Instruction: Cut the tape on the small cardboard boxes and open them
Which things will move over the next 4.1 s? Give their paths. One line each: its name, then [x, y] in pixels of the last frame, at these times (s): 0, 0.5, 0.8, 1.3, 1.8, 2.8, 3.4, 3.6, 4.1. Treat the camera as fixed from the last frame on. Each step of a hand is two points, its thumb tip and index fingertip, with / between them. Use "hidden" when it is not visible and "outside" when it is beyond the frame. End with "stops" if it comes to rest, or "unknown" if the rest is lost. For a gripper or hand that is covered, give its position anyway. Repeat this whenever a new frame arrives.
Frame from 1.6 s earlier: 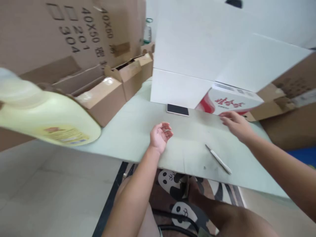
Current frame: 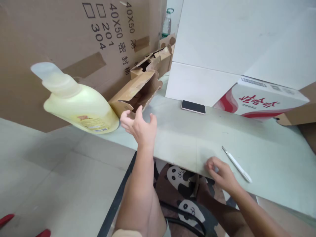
small taped cardboard box: [136, 94] [169, 111] [211, 149] [231, 147] [224, 151] [207, 141] [190, 129] stops
white-handled craft knife: [237, 165] [237, 165] [237, 165] [237, 165] [237, 165] [237, 165] [240, 153] [237, 158] [232, 161]
left hand: [151, 115]/[145, 108] [162, 114]/[160, 117] [195, 134]/[190, 136] [209, 136]/[209, 137] [205, 138]/[208, 125] [191, 139]/[191, 140] [184, 130]/[186, 131] [185, 132]/[185, 131] [186, 132]/[186, 131]
right hand: [207, 165]/[212, 172] [212, 170]/[215, 176] [238, 176]/[238, 167] [256, 155]/[246, 147] [260, 169]/[250, 159] [247, 180]/[238, 169] [245, 159]/[238, 157] [247, 163]/[235, 159] [243, 166]/[229, 169]

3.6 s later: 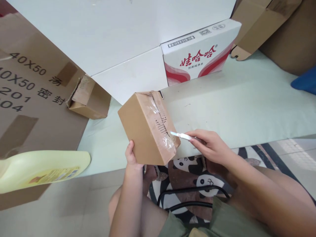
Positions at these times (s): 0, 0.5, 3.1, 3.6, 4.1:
small taped cardboard box: [149, 128] [147, 128] [167, 134] stops
right hand: [190, 140]/[183, 139] [187, 144]/[184, 151] [197, 129]/[195, 120] [197, 129]/[195, 120] [195, 133]/[193, 122]

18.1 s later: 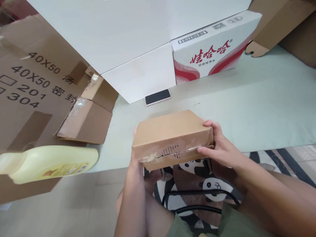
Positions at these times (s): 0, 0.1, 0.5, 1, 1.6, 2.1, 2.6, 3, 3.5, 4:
small taped cardboard box: [173, 139] [171, 138] [168, 139] [168, 140] [168, 139] [169, 138] [167, 136] [169, 135] [167, 130] [165, 125]
small brown cardboard box with loose flap: [86, 122] [86, 122] [86, 122] [87, 125] [93, 124] [77, 111] [89, 91] [115, 118] stops
left hand: [142, 133]/[145, 127] [141, 134]/[141, 126] [118, 147]/[121, 137] [80, 129]/[63, 127] [89, 121]/[80, 123] [42, 117]/[32, 123] [50, 111]/[50, 114] [100, 124]/[101, 123] [169, 153]/[171, 131] [168, 143]/[167, 125]
right hand: [196, 148]/[201, 125] [195, 146]/[199, 126] [189, 147]/[192, 127] [188, 148]/[191, 129] [188, 148]/[191, 128] [189, 145]/[191, 125] [188, 139]/[194, 115] [190, 137]/[193, 115] [198, 132]/[194, 122] [208, 132]/[201, 130]

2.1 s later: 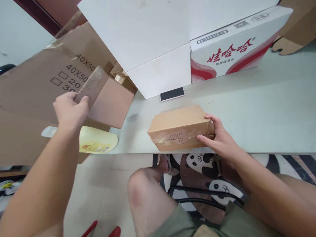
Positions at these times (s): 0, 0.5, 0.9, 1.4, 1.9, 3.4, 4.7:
small taped cardboard box: [180, 128] [178, 127] [180, 127] [178, 122] [177, 117] stops
small brown cardboard box with loose flap: [108, 100] [118, 84] [134, 109] stops
white-handled craft knife: hidden hidden hidden [211, 123] [216, 124] [199, 149] [217, 124]
left hand: [87, 101]/[82, 105] [94, 97]/[94, 99] [123, 112]/[123, 111] [179, 142]/[183, 123] [179, 133]/[179, 118] [181, 130]/[180, 117] [182, 127]/[179, 117]
right hand: [198, 136]/[202, 118] [197, 130]/[205, 110] [199, 130]/[205, 110] [208, 128]/[205, 118] [218, 127]/[212, 126] [189, 134]/[190, 139] [194, 137]/[187, 132]

